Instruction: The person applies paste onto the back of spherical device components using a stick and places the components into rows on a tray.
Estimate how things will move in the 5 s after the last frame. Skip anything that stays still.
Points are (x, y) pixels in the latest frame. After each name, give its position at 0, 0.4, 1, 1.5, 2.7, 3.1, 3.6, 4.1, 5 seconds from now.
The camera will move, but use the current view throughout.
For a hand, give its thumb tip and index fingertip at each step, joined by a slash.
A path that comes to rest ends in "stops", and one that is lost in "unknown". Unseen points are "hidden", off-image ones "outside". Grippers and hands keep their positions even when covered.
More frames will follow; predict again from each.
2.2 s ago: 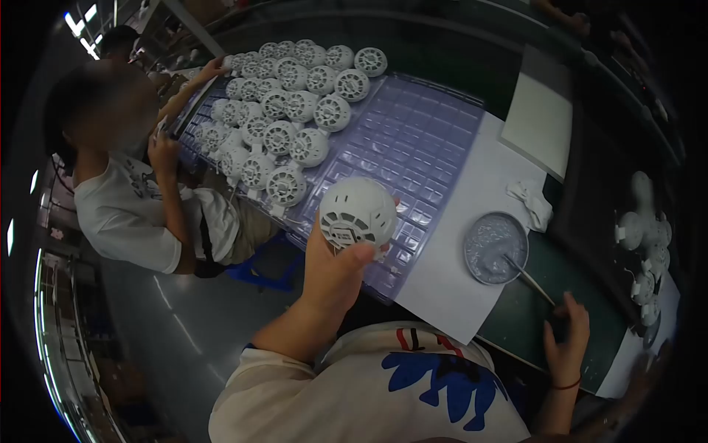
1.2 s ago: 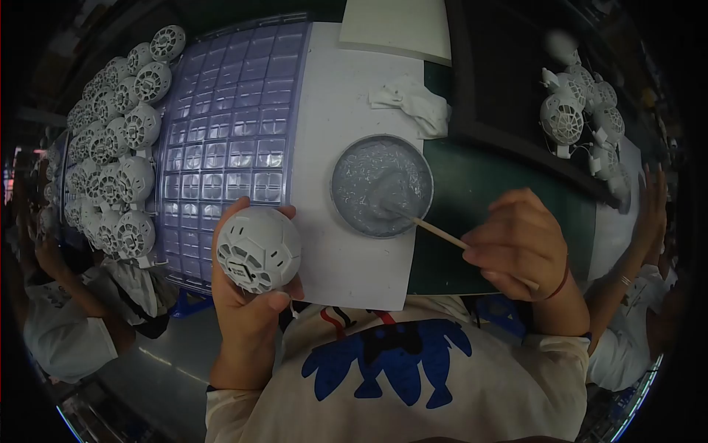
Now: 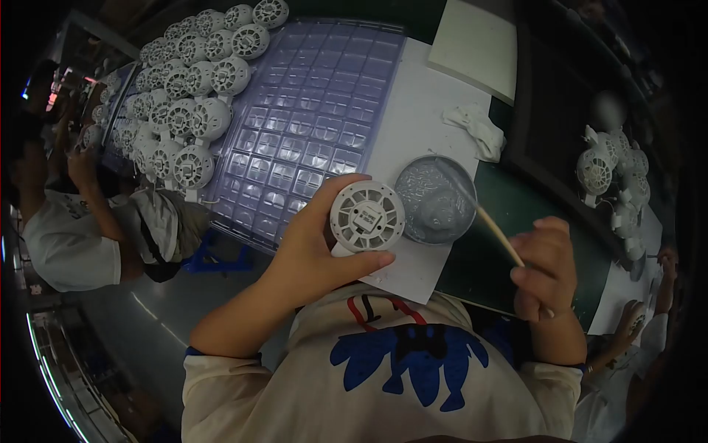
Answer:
wooden-handled paste brush: (498, 235) (466, 272) (562, 215) (568, 206) (570, 241) (632, 227) (500, 257) (486, 231) (464, 271)
white spherical component: (367, 217) (397, 216) (367, 141) (306, 7) (307, 14) stops
white spherical component: (595, 169) (595, 169) (595, 169) (595, 169) (595, 169) (610, 157) (323, 104) (329, 171) (406, 209)
left hand: (388, 258)/(364, 178) (419, 265)/(401, 183) (387, 177)/(366, 129) (320, 20)/outside (588, 191)/(606, 143) (603, 187)/(601, 133) (286, 99)/(333, 74) (300, 205)/(335, 132) (426, 254)/(410, 182)
right hand: (517, 280)/(514, 271) (491, 308)/(492, 302) (610, 279)/(589, 256) (614, 266)/(592, 245) (599, 295)/(602, 288) (624, 326)/(628, 303) (522, 266)/(512, 263) (518, 226)/(502, 234) (480, 304)/(482, 303)

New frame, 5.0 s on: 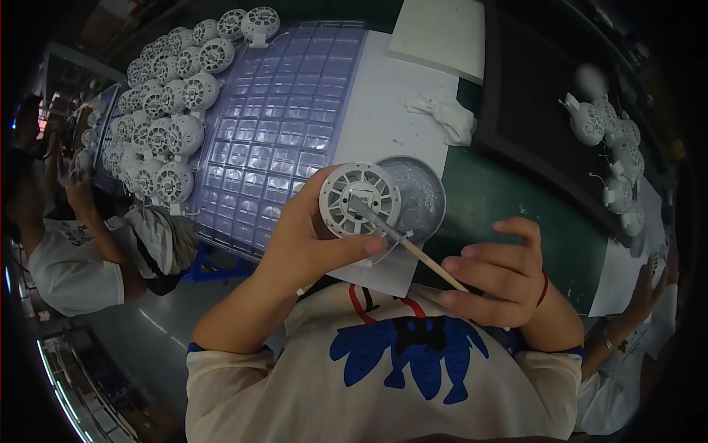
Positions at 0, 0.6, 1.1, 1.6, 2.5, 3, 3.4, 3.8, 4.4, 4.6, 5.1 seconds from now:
wooden-handled paste brush: (429, 261) (477, 241) (572, 103) (581, 62) (472, 224) (446, 244) (447, 242) (436, 230) (454, 247) (401, 278) (418, 287)
white spherical component: (360, 203) (379, 203) (300, 10) (299, 20) stops
white spherical component: hidden (576, 125) (583, 125) (573, 124) (228, 223) (278, 213) (282, 213) (286, 219) (328, 232) (339, 232) (346, 228)
left hand: (381, 247)/(365, 175) (399, 246)/(381, 166) (313, 26)/outside outside (172, 255)/(255, 181) (238, 224)/(288, 171) (276, 241)/(285, 177) (303, 254)/(281, 186) (350, 275)/(328, 196) (360, 274)/(338, 197) (365, 270)/(342, 197)
right hand: (448, 295)/(445, 295) (522, 304)/(496, 299) (568, 178)/(553, 142) (566, 138)/(567, 95) (517, 265)/(495, 252) (485, 265)/(470, 261) (483, 252)/(466, 252) (477, 217)/(453, 223) (477, 295)/(467, 289) (438, 324)/(432, 322) (464, 320)/(446, 321)

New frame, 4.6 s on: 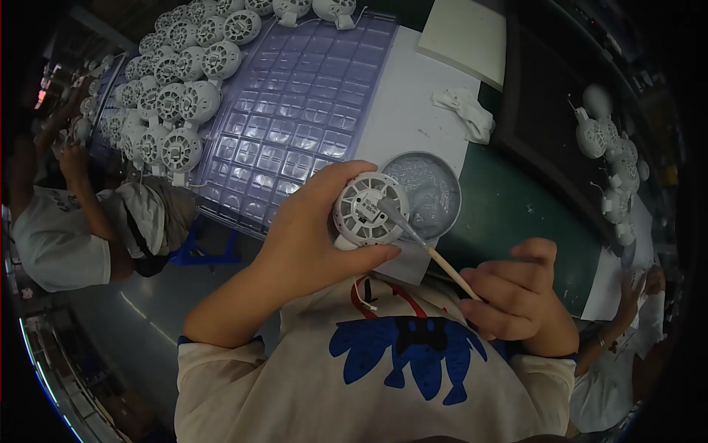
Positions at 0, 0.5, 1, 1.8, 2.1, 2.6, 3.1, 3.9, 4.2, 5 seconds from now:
wooden-handled paste brush: (437, 257) (456, 265) (564, 163) (619, 137) (630, 105) (508, 177) (477, 248) (469, 213) (492, 217) (445, 287)
white spherical component: (372, 209) (379, 206) (369, 48) (380, 11) stops
white spherical component: (594, 136) (594, 136) (594, 136) (596, 138) (583, 133) (406, 269) (315, 268) (349, 268) (344, 234) (368, 221)
left hand: (390, 254)/(374, 174) (397, 250)/(379, 174) (391, 76)/(355, 31) (369, 38)/outside (372, 153)/(345, 64) (413, 308)/(432, 286) (300, 285)/(331, 224) (352, 314)/(367, 237) (363, 287)/(354, 199) (384, 274)/(378, 186)
right hand: (471, 304)/(467, 301) (499, 297)/(485, 297) (581, 261)/(571, 244) (604, 154)/(613, 124) (590, 153)/(604, 116) (433, 327)/(456, 230) (504, 271)/(486, 259) (510, 216)/(483, 219) (506, 258)/(496, 246) (474, 318)/(457, 314)

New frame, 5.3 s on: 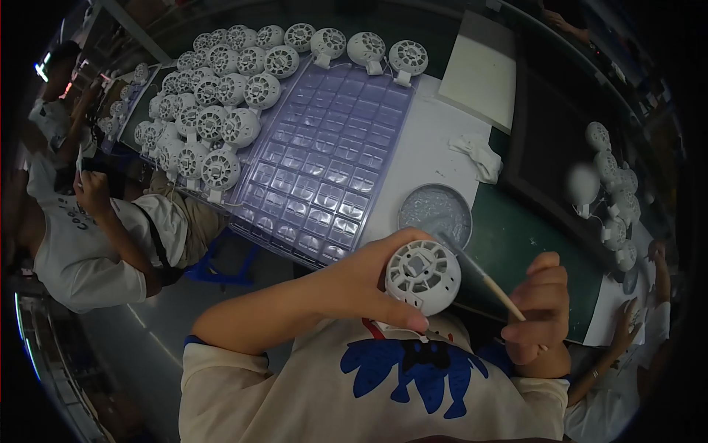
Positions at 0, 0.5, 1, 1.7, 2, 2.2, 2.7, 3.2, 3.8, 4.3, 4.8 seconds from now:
wooden-handled paste brush: (492, 286) (574, 189) (603, 156) (550, 214) (521, 216) (518, 232) (476, 259) (479, 248) (514, 233) (458, 288) (518, 267)
white spherical component: (423, 277) (310, 67) stops
white spherical component: (583, 184) (583, 184) (584, 184) (492, 262) (401, 260) (352, 247) (366, 278) (373, 279) (379, 259) (395, 232) (383, 179)
left hand: (426, 323)/(441, 253) (320, 86)/(300, 51) (321, 78)/(289, 58) (477, 336)/(491, 222) (416, 311)/(409, 233) (376, 293)/(368, 213) (379, 310)/(387, 247) (388, 308)/(389, 254) (392, 302)/(389, 225) (402, 271)/(401, 198) (391, 211)/(385, 142)
right hand: (512, 329)/(495, 334) (580, 258)/(573, 242) (581, 200)/(591, 174) (478, 301)/(513, 288) (480, 319)/(492, 289) (529, 282)/(510, 259) (495, 269)/(481, 268) (503, 235)/(482, 247) (539, 262)/(521, 253) (470, 319)/(464, 315) (535, 315)/(526, 298)

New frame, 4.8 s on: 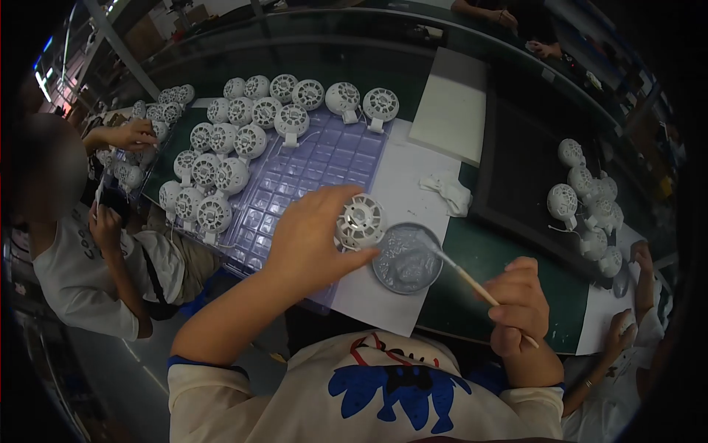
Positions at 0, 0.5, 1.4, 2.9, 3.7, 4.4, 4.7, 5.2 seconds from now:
wooden-handled paste brush: (478, 288) (559, 169) (472, 255) (481, 312) (551, 228) (586, 170) (583, 163) (594, 212)
white spherical component: (360, 221) (324, 124) (393, 145) stops
white spherical component: (562, 200) (556, 204) (369, 297) (425, 290) (431, 184) (423, 155) (431, 155) (437, 158)
white spherical component: (581, 179) (581, 179) (581, 179) (581, 179) (581, 179) (586, 190) (587, 195) (576, 247)
left hand: (366, 250)/(358, 190) (336, 133)/(316, 100) (371, 318)/(382, 258) (442, 317)/(429, 265) (435, 208)/(424, 169) (427, 170)/(415, 136) (429, 172)/(420, 137) (508, 282)/(514, 209)
right hand: (499, 328)/(488, 314) (552, 209)/(551, 180) (480, 314)/(468, 293) (489, 327)/(488, 326) (550, 257)/(545, 249) (578, 210)/(580, 185) (579, 196)/(579, 173) (541, 268)/(574, 251)

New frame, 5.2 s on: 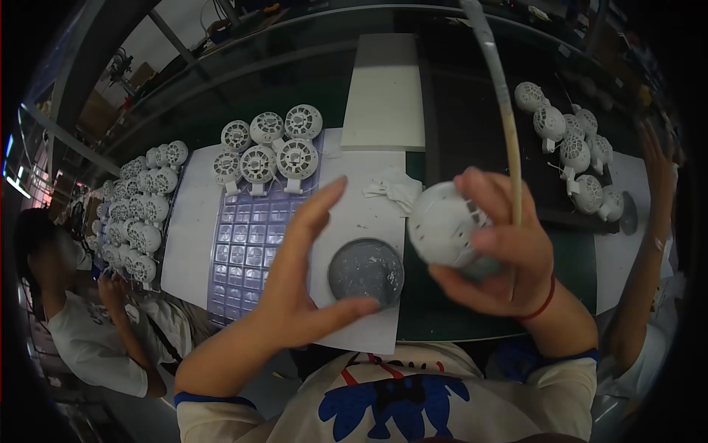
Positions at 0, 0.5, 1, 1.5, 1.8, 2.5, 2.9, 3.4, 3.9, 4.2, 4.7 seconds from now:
wooden-handled paste brush: (509, 133) (414, 282) (402, 306) (426, 267) (403, 309) (395, 327) (502, 139) (534, 81) (339, 288) (417, 269) (400, 315)
white spherical component: (451, 225) (288, 359) (316, 342) (319, 347) (324, 318) (323, 298) (211, 209) (219, 207) stops
white spherical component: (549, 122) (549, 122) (549, 122) (549, 122) (549, 122) (549, 122) (549, 122) (540, 122) (355, 312) (274, 322) (302, 343)
left hand: (369, 303)/(339, 193) (237, 382)/(300, 325) (278, 333)/(337, 311) (299, 353)/(331, 311) (344, 350)/(318, 289) (342, 330)/(311, 271) (228, 216)/(201, 203) (230, 216)/(196, 200) (346, 350)/(370, 283) (249, 345)/(279, 290) (260, 366)/(330, 320)
right hand: (437, 269)/(456, 235) (447, 326)/(419, 308) (422, 311)/(410, 312) (453, 246)/(428, 265) (432, 333)/(416, 331) (435, 362)/(410, 356) (517, 180)/(498, 163) (537, 134)/(529, 94) (343, 360)/(325, 352) (445, 305)/(423, 291) (417, 325)/(404, 324)

